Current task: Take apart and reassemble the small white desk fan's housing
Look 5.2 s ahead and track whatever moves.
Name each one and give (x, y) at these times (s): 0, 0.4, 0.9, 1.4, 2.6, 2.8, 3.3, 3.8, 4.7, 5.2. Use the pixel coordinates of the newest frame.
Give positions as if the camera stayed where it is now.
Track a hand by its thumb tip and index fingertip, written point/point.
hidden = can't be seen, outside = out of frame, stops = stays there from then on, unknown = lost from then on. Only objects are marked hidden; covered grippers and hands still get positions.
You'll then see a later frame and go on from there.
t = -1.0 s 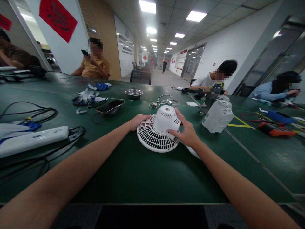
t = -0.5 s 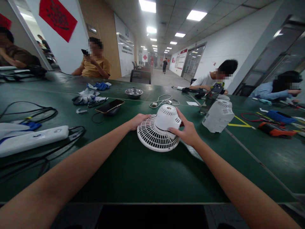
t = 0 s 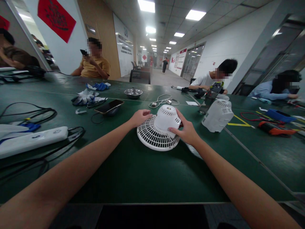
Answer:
left hand: (153, 116)/(153, 113) (162, 128)/(164, 113) (161, 130)/(164, 113) (163, 130)/(165, 105) (155, 115)/(156, 106) (150, 112)/(151, 109) (151, 115)/(147, 123) stops
right hand: (170, 128)/(176, 108) (169, 129)/(175, 110) (169, 130)/(174, 109) (173, 132)/(175, 109) (169, 132)/(174, 110) (173, 132)/(175, 110) (175, 131)/(177, 111) (176, 134)/(177, 111) stops

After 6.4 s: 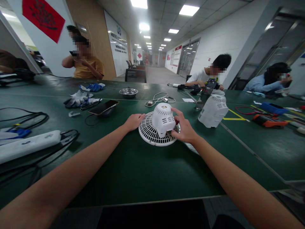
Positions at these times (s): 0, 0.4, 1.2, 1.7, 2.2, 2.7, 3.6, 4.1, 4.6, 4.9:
round white fan grille with motor: (159, 129) (158, 129) (158, 129) (158, 129) (158, 129) (159, 129) (158, 130) (158, 129) (159, 124) (161, 121)
small white vented motor cover: (163, 118) (164, 118) (164, 118) (163, 118) (163, 118) (164, 118) (163, 119) (163, 118) (166, 113) (174, 110)
left hand: (146, 114)/(143, 122) (146, 114)/(143, 122) (146, 114)/(143, 122) (145, 114)/(143, 122) (145, 114)/(143, 122) (145, 114)/(143, 122) (145, 114)/(142, 122) (145, 114)/(142, 122) (144, 113)/(141, 121) (142, 108)/(144, 115)
right hand: (173, 131)/(171, 109) (172, 131)/(171, 109) (172, 131)/(171, 109) (173, 131)/(171, 110) (172, 132)/(171, 109) (172, 131)/(171, 109) (171, 131)/(170, 111) (170, 130)/(171, 110) (173, 122)/(176, 105) (171, 122)/(183, 103)

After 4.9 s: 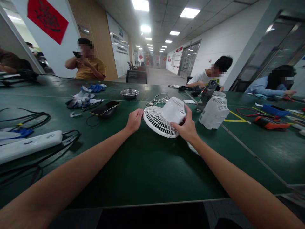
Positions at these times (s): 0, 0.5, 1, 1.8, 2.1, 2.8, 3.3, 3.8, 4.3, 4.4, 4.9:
round white fan grille with motor: (161, 122) (163, 118) (164, 119) (158, 117) stops
small white vented motor cover: (174, 111) (172, 121) (189, 110) (193, 118) (193, 118) (193, 118) (193, 118) (193, 118) (193, 118) (193, 118) hidden
large white fan base housing: (214, 113) (214, 113) (214, 113) (216, 112) (214, 111) (214, 111) (213, 110) (212, 110) (217, 98) (210, 101) (210, 105)
left hand: (142, 109)/(144, 116) (152, 117)/(151, 117) (152, 118)/(151, 118) (148, 117)/(147, 116) stops
right hand: (171, 123)/(184, 105) (177, 118)/(172, 120) (185, 116)/(193, 108) (210, 117)/(226, 111) (205, 120)/(220, 115) unknown

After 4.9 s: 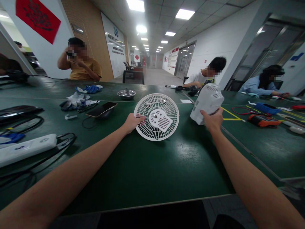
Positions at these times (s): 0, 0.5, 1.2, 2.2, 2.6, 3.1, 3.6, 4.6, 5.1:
round white fan grille with motor: (156, 117) (156, 117) (156, 117) (157, 117) (157, 117) (158, 117) (155, 127) (153, 132) (153, 132)
small white vented motor cover: hidden hidden hidden (182, 113) (179, 114) (180, 112) (180, 112) (176, 114) (173, 111)
large white fan base housing: (207, 104) (213, 108) (215, 108) (213, 113) stops
left hand: (146, 117)/(145, 117) (146, 118)/(146, 116) (146, 118)/(146, 117) (146, 118)/(145, 117) (146, 117)/(145, 117) (146, 115)/(145, 117) (138, 108)/(146, 116) (144, 117)/(145, 118) (144, 117)/(146, 119)
right hand: (201, 111)/(214, 108) (211, 110)/(226, 107) (215, 108)/(230, 103) (179, 120)/(187, 116) (178, 118)/(183, 114) (172, 118)/(166, 120) (168, 126)/(175, 117) (177, 122)/(182, 109) (182, 114)/(178, 112)

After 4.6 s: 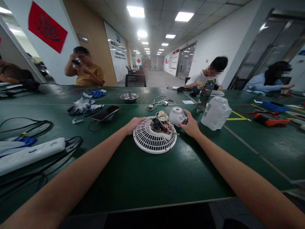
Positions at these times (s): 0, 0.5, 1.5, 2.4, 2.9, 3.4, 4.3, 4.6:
small white vented motor cover: (177, 116) (174, 113) (161, 120) (160, 122) (159, 122) (158, 122) (157, 121) (160, 121)
left hand: (146, 119)/(147, 121) (146, 119)/(148, 121) (150, 117)/(152, 113) (156, 131)/(159, 120) (157, 130)/(158, 122) (156, 132)/(158, 119) (158, 133)/(156, 107) (159, 135)/(159, 109)
right hand: (179, 123)/(184, 111) (183, 116)/(180, 113) (167, 131)/(169, 111) (167, 132)/(170, 110) (165, 131)/(170, 110) (164, 132)/(168, 111) (168, 133)/(169, 112) (168, 134)/(170, 111)

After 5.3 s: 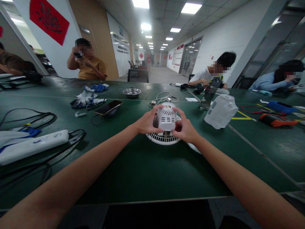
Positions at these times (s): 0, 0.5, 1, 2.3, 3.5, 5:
round white fan grille with motor: (163, 129) (164, 129) (164, 128) (164, 127) (170, 116) (164, 120)
small white vented motor cover: (166, 117) (167, 117) (171, 117) (173, 115) hidden (187, 113)
left hand: (163, 132)/(164, 107) (157, 120)/(157, 104) (148, 114)/(148, 116) (148, 117)/(149, 120) (155, 126)/(155, 117) (153, 117)/(151, 116)
right hand: (172, 132)/(172, 110) (169, 131)/(175, 107) (183, 123)/(183, 106) (173, 129)/(181, 106) unknown

